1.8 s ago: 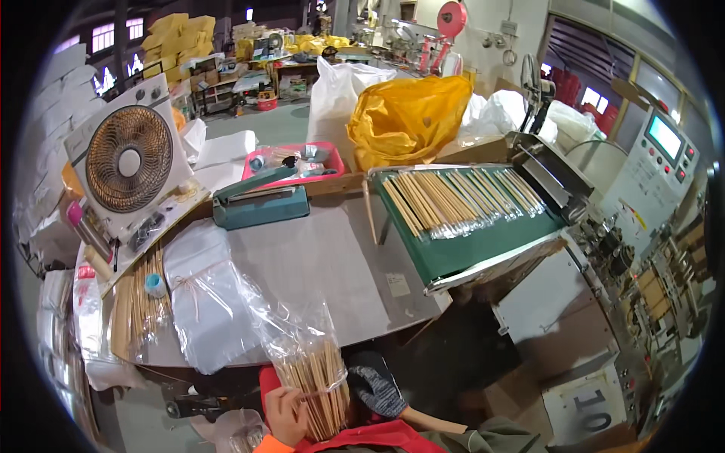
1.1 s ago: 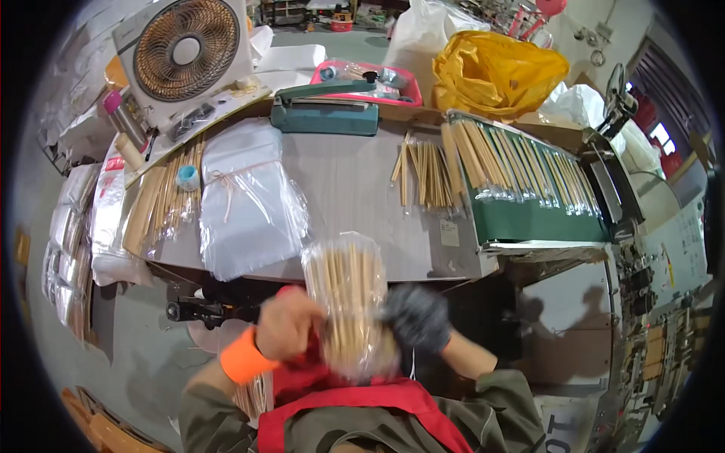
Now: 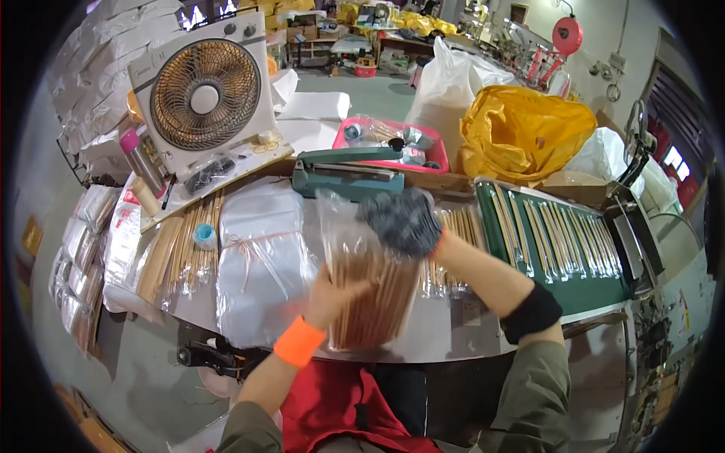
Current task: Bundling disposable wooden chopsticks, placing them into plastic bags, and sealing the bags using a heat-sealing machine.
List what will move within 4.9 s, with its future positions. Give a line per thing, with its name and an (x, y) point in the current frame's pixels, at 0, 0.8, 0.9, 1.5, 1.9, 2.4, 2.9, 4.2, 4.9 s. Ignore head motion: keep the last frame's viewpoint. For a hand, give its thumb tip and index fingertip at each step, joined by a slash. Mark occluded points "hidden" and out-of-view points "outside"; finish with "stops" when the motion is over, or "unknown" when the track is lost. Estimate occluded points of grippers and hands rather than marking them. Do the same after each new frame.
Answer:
clear bag of chopsticks: (365, 277) (355, 234) (355, 234) (312, 291) outside (256, 437) outside hidden hidden
bundle of wrapped chopsticks: hidden hidden hidden (451, 248) (451, 248) (451, 248) (451, 248) (412, 258) (387, 263)
large translucent packing sack: outside outside outside (235, 443) (244, 452) outside (236, 449) hidden hidden
left hand: (366, 278)/(357, 259) (320, 268)/(314, 252) (312, 298)/(307, 283) outside outside (245, 403)/(229, 377) (225, 444)/(222, 446) (415, 291)/(392, 260) (391, 277)/(374, 251)
right hand: (377, 217)/(370, 214) (400, 170)/(399, 160) (400, 170)/(400, 159) (334, 272)/(335, 241) (255, 442)/(244, 439) outside/(283, 452) (277, 447)/(272, 441) (416, 317)/(426, 293) (406, 285)/(417, 269)

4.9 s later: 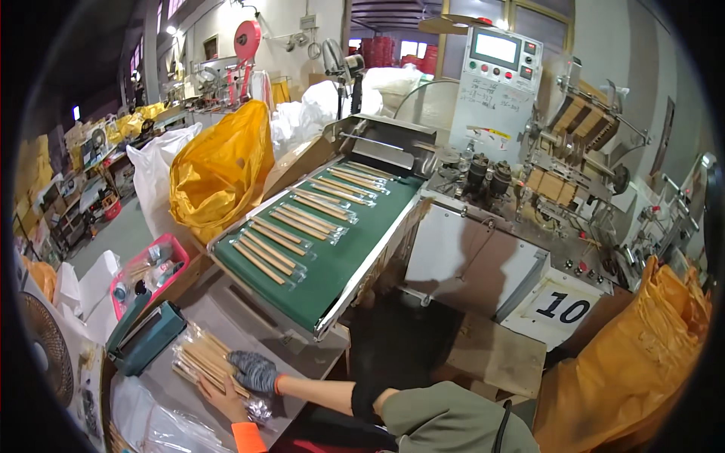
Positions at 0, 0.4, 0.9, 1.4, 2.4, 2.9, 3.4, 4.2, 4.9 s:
bundle of wrapped chopsticks: (215, 368) (213, 402) (206, 390) (207, 389) (211, 388) (212, 389) (220, 382) (227, 380) (255, 332)
left hand: (226, 374)/(199, 369) (219, 407)/(192, 405) (215, 401)/(189, 400) (214, 396)/(191, 394) (203, 409)/(194, 400) (202, 408)/(195, 400) (202, 405)/(195, 398) (211, 403)/(195, 396) (201, 362)/(189, 354)
right hand: (240, 369)/(235, 351) (246, 409)/(235, 393) (235, 388)/(228, 372) (249, 345)/(238, 333) (248, 388)/(235, 372) (247, 386)/(235, 372) (241, 359)/(230, 346) (319, 201)/(328, 193) (241, 264)/(248, 254)

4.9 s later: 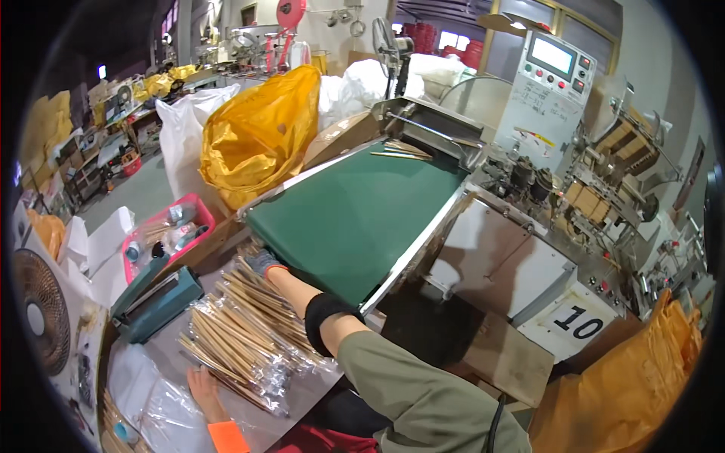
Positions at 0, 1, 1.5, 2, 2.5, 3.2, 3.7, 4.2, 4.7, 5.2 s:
bundle of wrapped chopsticks: (249, 340) outside outside outside outside outside outside (226, 452) outside (216, 450)
clear plastic bag: hidden hidden hidden (218, 448) outside (294, 434) outside (223, 451) outside (198, 443)
left hand: (199, 377)/(186, 369) outside/(279, 451) outside (255, 441)/(236, 431) outside outside outside outside outside (197, 443)/(169, 438)
right hand: (230, 271)/(235, 260) (286, 443)/(254, 410) outside/(273, 452) (279, 448)/(273, 447) outside outside (340, 447)/(325, 446) (253, 414)/(240, 416) (199, 366)/(193, 364) (173, 412)/(167, 406)

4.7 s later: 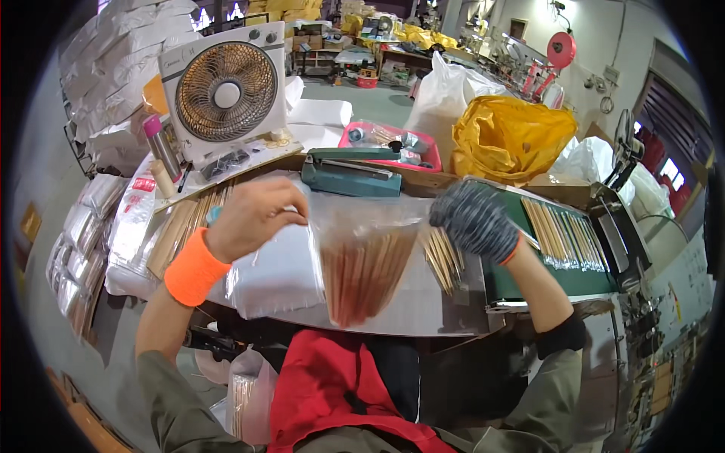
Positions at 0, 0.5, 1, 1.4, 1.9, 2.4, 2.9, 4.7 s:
bundle of wrapped chopsticks: (362, 272) (350, 272) (348, 234) (345, 225) (332, 237) (234, 371) (239, 414) hidden
clear plastic bag: (365, 251) (345, 254) (351, 221) (347, 218) (333, 230) (227, 355) (238, 414) hidden
bundle of wrapped chopsticks: (444, 258) (444, 258) (444, 258) (444, 258) (444, 258) (444, 258) (444, 258) (381, 255)
large translucent packing sack: (249, 396) (249, 396) (249, 396) (249, 396) (243, 402) (234, 448) (238, 422) (247, 360)
left hand: (299, 219)/(299, 212) (342, 254)/(323, 227) (348, 202)/(353, 205) (313, 235)/(306, 226) (288, 446)/(273, 422) (287, 444)/(268, 423) outside (374, 264)/(360, 244)
right hand: (438, 225)/(436, 219) (355, 223)/(356, 216) (379, 145)/(383, 137) (384, 170)/(386, 160) (365, 208)/(370, 200) (259, 348)/(244, 332) (236, 420)/(227, 418) (462, 254)/(474, 249)

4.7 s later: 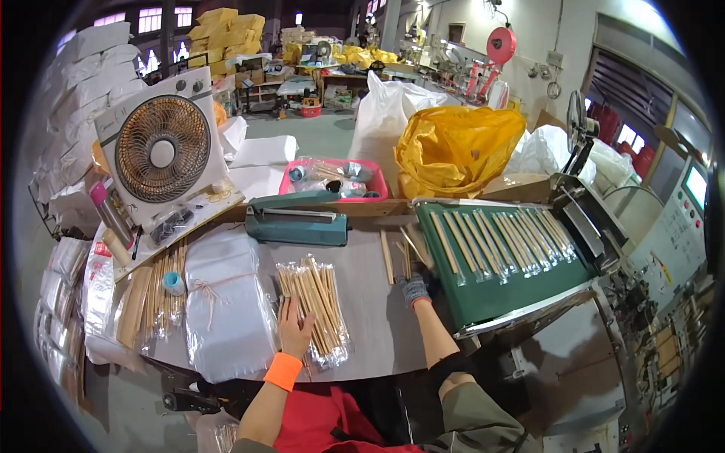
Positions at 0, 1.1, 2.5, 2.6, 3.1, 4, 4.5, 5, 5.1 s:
bundle of wrapped chopsticks: (314, 306) (284, 315) (289, 320) (287, 320) (311, 306) (316, 302) (314, 293) (311, 315) (312, 311)
left hand: (311, 314)/(292, 296) (304, 325)/(297, 311) unknown
right hand: (403, 278)/(414, 268) (326, 344)/(323, 323) (328, 337)/(325, 321) (329, 334)/(327, 317) (376, 271)/(396, 259) (329, 325)/(334, 307) (341, 289)/(349, 270) (337, 332)/(339, 315) (331, 360)/(330, 332)

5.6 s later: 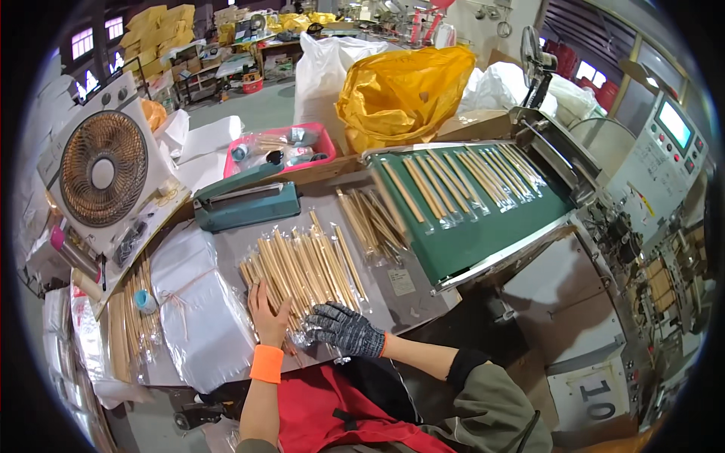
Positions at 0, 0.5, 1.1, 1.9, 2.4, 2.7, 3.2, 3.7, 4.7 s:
bundle of wrapped chopsticks: (299, 281) (304, 280) (313, 268) (351, 256) (305, 328) (326, 398) (326, 413) (324, 407) (341, 389)
clear plastic bag: hidden hidden hidden hidden hidden hidden hidden (211, 328) (328, 353)
left hand: (286, 301)/(262, 281) (293, 303)/(266, 280) (303, 277)/(278, 253) (293, 267)/(270, 256) (304, 333)/(271, 311) (324, 408)/(289, 371) (312, 378)/(284, 364) (240, 336)/(241, 338) (319, 424)/(310, 418)
right hand: (328, 341)/(312, 332) (412, 198)/(412, 175) (498, 174)/(505, 173) (364, 196)/(380, 185) (308, 330)/(314, 308) (336, 385)/(330, 353) (306, 369)/(290, 355) (314, 363)/(301, 354) (386, 422)/(371, 402)

